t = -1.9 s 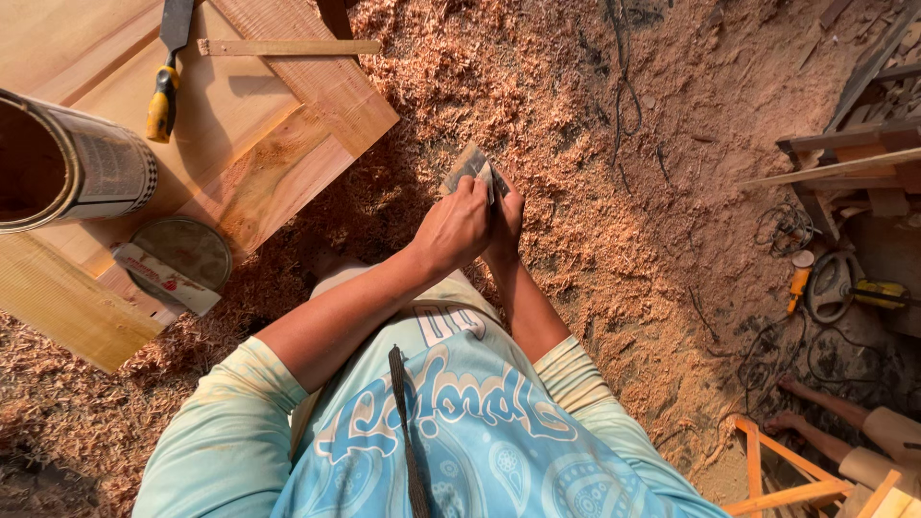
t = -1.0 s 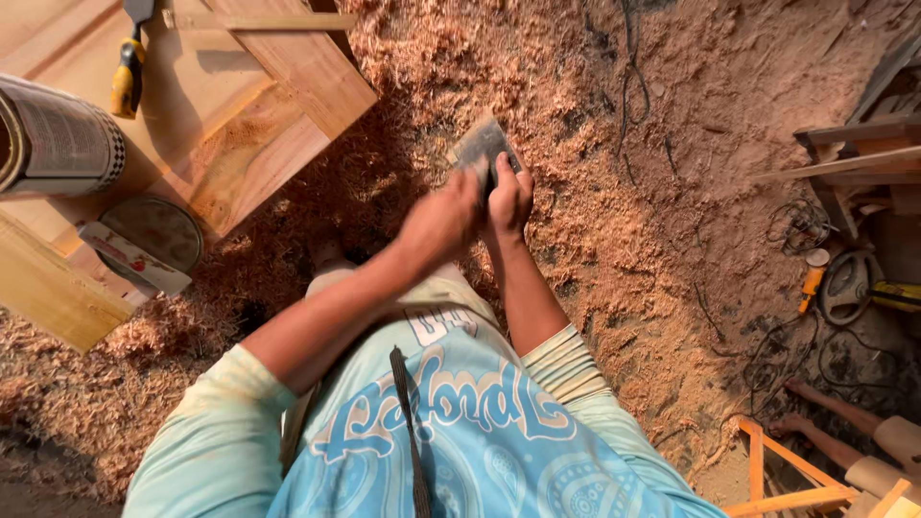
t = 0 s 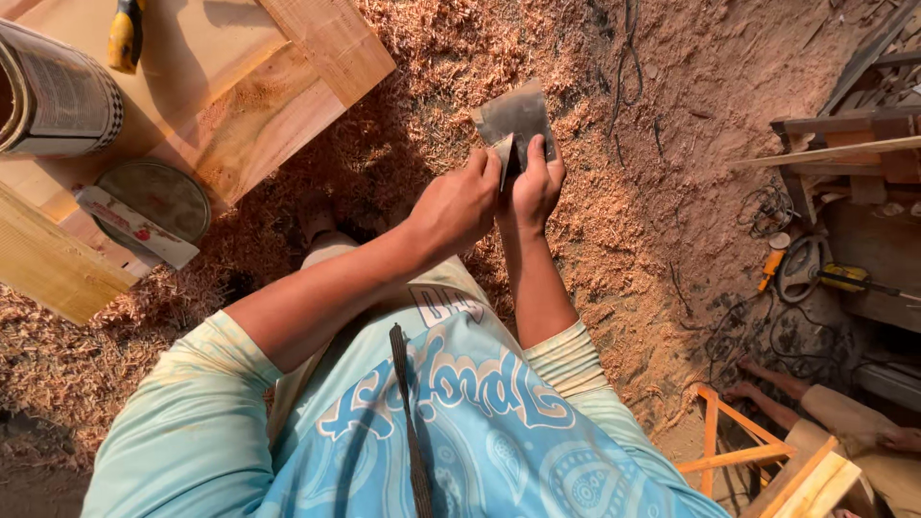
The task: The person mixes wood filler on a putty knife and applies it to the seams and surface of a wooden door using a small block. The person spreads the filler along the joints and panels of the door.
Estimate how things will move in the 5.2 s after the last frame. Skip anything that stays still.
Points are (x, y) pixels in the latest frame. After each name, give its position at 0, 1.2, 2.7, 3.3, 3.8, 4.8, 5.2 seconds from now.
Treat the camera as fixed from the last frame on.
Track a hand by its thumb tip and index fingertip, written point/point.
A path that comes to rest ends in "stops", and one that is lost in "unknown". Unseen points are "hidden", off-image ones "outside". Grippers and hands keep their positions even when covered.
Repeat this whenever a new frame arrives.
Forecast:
metal scraper plate: (502, 154) (523, 144) (539, 143) (473, 134) (498, 139) (493, 152) (490, 140)
metal scraper plate: (517, 124) (544, 158) (552, 163) (542, 168) (503, 157) (476, 173) (485, 166)
left hand: (479, 191)/(480, 161) (509, 194)/(509, 171) (540, 175)/(527, 151) (465, 138)/(466, 117) (478, 175)/(489, 142) (480, 179)/(487, 150) (477, 185)/(476, 151)
right hand: (542, 143)/(527, 136) (548, 158)/(546, 147) (559, 159)/(557, 148) (554, 188)/(546, 167) (514, 190)/(512, 159) (491, 193)/(486, 167) (499, 164)/(501, 138)

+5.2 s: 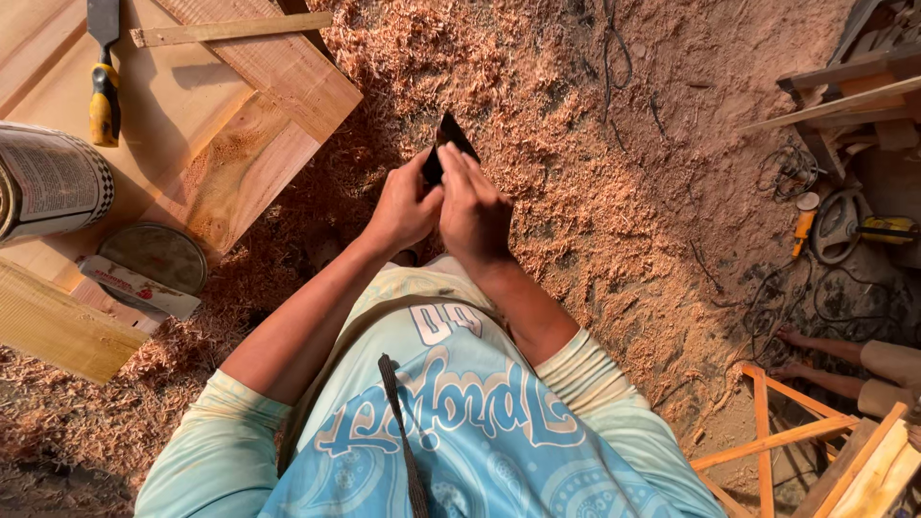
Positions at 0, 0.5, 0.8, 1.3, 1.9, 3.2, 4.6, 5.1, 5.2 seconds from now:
metal scraper plate: (446, 141) (452, 137) (462, 168) (456, 146) (455, 151) (413, 159) (506, 205) (517, 159) (503, 159)
metal scraper plate: (437, 171) (447, 161) (447, 157) (445, 150) (435, 174) (451, 152) (552, 164) (485, 228) (531, 211)
left hand: (440, 189)/(436, 154) (439, 169)/(449, 141) (439, 197)/(447, 164) (448, 190)/(448, 167) (447, 188)/(446, 153) (431, 146)/(432, 166) (495, 168)/(493, 172) (499, 123)/(500, 130) (493, 117)/(489, 120)
right hand: (451, 167)/(448, 140) (461, 194)/(456, 172) (496, 145)/(489, 127) (462, 180)/(459, 156) (454, 194)/(451, 169) (490, 183)/(466, 162) (558, 121)/(533, 146) (499, 179)/(491, 177) (540, 166)/(535, 179)

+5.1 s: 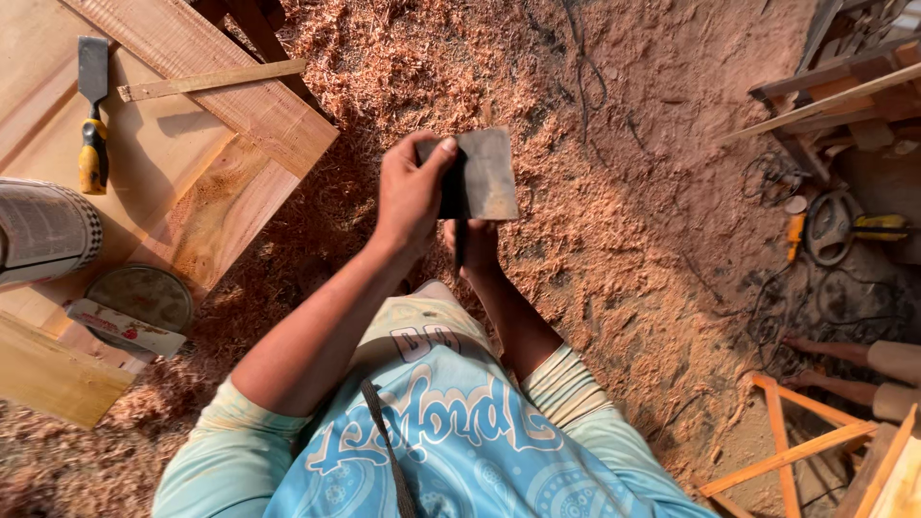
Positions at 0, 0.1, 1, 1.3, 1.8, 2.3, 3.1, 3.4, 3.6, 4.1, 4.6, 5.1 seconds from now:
metal scraper plate: (472, 176) (458, 177) (405, 139) (425, 193) (416, 170) (392, 209) (291, 274) (215, 322) (142, 367) (137, 320) (124, 307) (199, 247)
metal scraper plate: (459, 246) (501, 227) (459, 214) (495, 168) (441, 186) (439, 170) (345, 218) (252, 339) hidden hidden hidden hidden
left hand: (451, 143)/(454, 150) (444, 139)/(443, 141) (371, 110)/(378, 123) (417, 158)/(410, 151) (417, 200)/(407, 180) (371, 190)/(362, 193) (258, 269)/(274, 264) (185, 332)/(204, 325) (117, 386)/(130, 377) (108, 330)/(125, 341) (100, 320)/(102, 318) (180, 255)/(175, 249)
right hand: (468, 198)/(461, 197) (505, 184)/(503, 196) (476, 165)/(487, 187) (523, 109)/(525, 143) (444, 174)/(442, 168) (444, 179)/(440, 174) (355, 231)/(357, 222) (228, 311)/(225, 314) (185, 305)/(187, 303) (172, 231)/(176, 214) (208, 79)/(201, 63) (221, 82)/(219, 67)

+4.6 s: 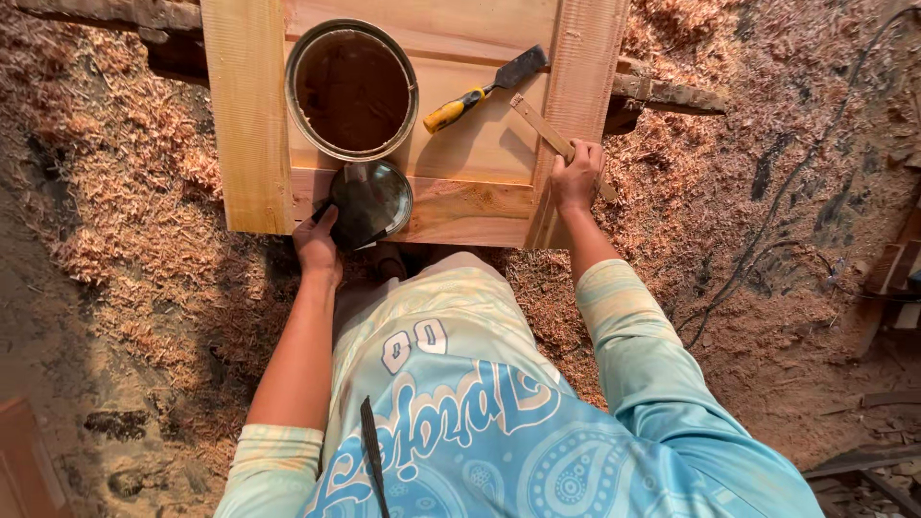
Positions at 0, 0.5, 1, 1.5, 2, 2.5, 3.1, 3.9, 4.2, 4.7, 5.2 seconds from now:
metal scraper plate: (354, 211) (433, 229) (425, 226) (334, 215) (248, 233) (245, 215) (262, 144) (232, 164) (239, 171) (244, 164) (238, 178)
metal scraper plate: hidden hidden (426, 259) hidden hidden hidden hidden (244, 225) (247, 231) (249, 219) (250, 225)
flat wooden stick: (561, 147) (555, 140) (576, 138) (439, 71) (398, 66) (416, 89) (460, 83) (390, 140) (406, 126) (411, 111) (457, 103)
left hand: (335, 205)/(334, 201) (419, 222)/(416, 208) (415, 228)/(421, 228) (314, 217)/(321, 224) (229, 236)/(240, 242) (222, 219)/(237, 222) (238, 143)/(249, 169) (191, 155)/(226, 171) (193, 159)/(233, 166) (197, 148)/(234, 165) (205, 173)/(218, 182)
right hand: (562, 154)/(572, 143) (563, 159)/(573, 151) (590, 157)/(586, 155) (414, 69)/(417, 69) (369, 70)/(377, 77) (400, 80)/(393, 82) (491, 97)/(476, 84) (384, 156)/(336, 143) (396, 147)/(341, 131) (397, 133)/(352, 116) (427, 97)/(432, 105)

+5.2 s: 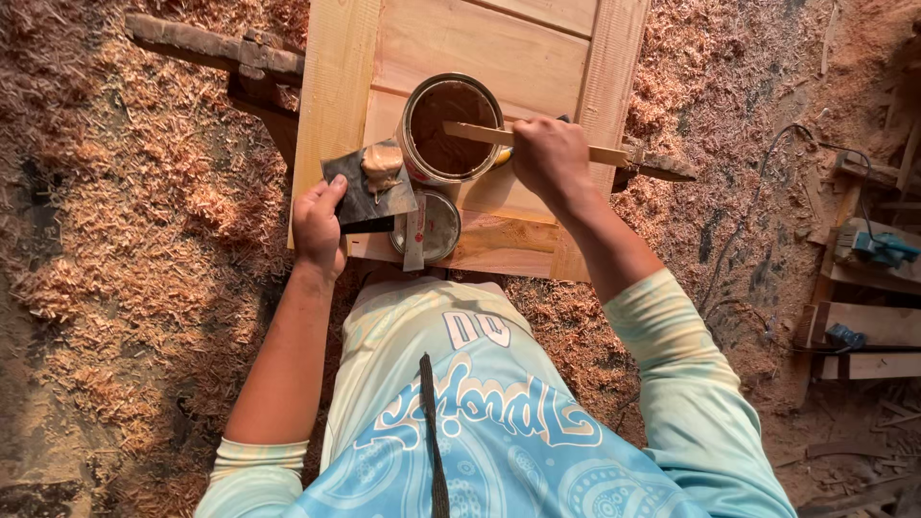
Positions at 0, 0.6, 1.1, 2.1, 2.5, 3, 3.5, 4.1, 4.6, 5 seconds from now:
metal scraper plate: (368, 184) (353, 191) (402, 159) (409, 144) (410, 156) (339, 201) (331, 240) (317, 237) (289, 240) (288, 226)
metal scraper plate: (370, 226) (362, 231) (404, 199) (416, 194) (416, 204) (346, 242) (337, 277) (324, 272) (300, 277) (298, 260)
flat wooden stick: (540, 144) (533, 127) (598, 135) (599, 167) (584, 164) (500, 146) (518, 136) stops
round metal can lid: (426, 226) (426, 226) (426, 226) (426, 226) (426, 226) (426, 226) (427, 231) (425, 233) (412, 235) (459, 130)
white hardener tube: (414, 233) (414, 233) (414, 233) (414, 233) (414, 233) (414, 233) (414, 233) (400, 229) (400, 236) (455, 131)
left hand: (342, 178)/(352, 186) (329, 189)/(339, 206) (382, 151)/(381, 180) (375, 135)/(399, 135) (380, 147)/(397, 146) (311, 208)/(327, 199) (305, 240)/(319, 236) (291, 241)/(304, 237) (263, 245)/(276, 240) (261, 231)/(273, 228)
right hand: (527, 134)/(527, 142) (535, 124)/(531, 125) (610, 132)/(606, 125) (607, 178)/(576, 172) (595, 166)/(576, 149) (458, 160)/(456, 153) (459, 226)/(465, 220) (463, 232)/(465, 234) (460, 233)/(455, 233) (501, 157)/(500, 159)

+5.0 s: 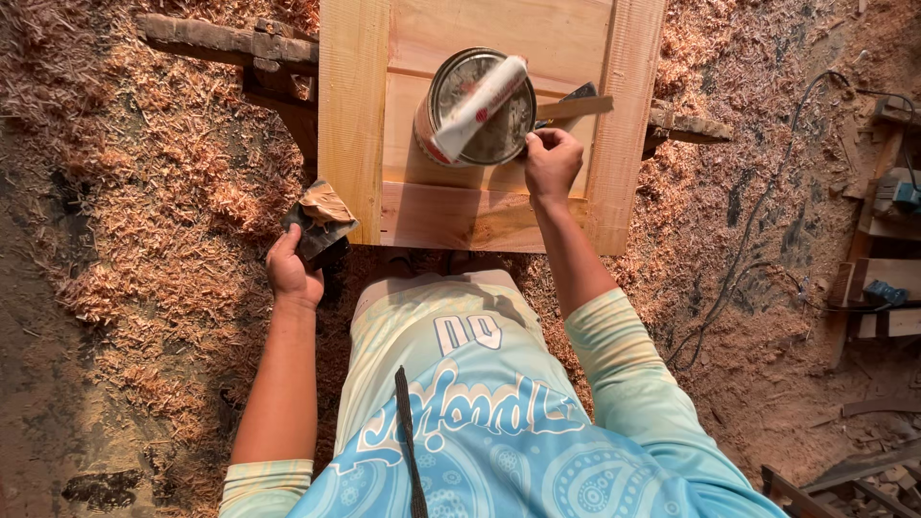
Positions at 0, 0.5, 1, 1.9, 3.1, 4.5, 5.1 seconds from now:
metal scraper plate: (318, 219) (327, 211) (364, 197) (362, 143) (468, 156) stops
metal scraper plate: (330, 252) (336, 245) (384, 231) (430, 225) (550, 320) (519, 297) (566, 331)
white hardener tube: (479, 108) (468, 102) (471, 98) (471, 98) (456, 257) (459, 207) (481, 274)
left hand: (292, 226)/(303, 222) (303, 212)/(312, 211) (338, 207)/(352, 198) (344, 139)/(336, 130) (461, 275)/(486, 254) (482, 237)/(508, 222) (480, 269)/(520, 268)
right hand: (529, 132)/(527, 134) (528, 123)/(534, 138) (429, 197)/(428, 190) (448, 237)/(451, 225) (564, 318)/(568, 301) (543, 282)/(531, 273) (582, 323)/(584, 307)

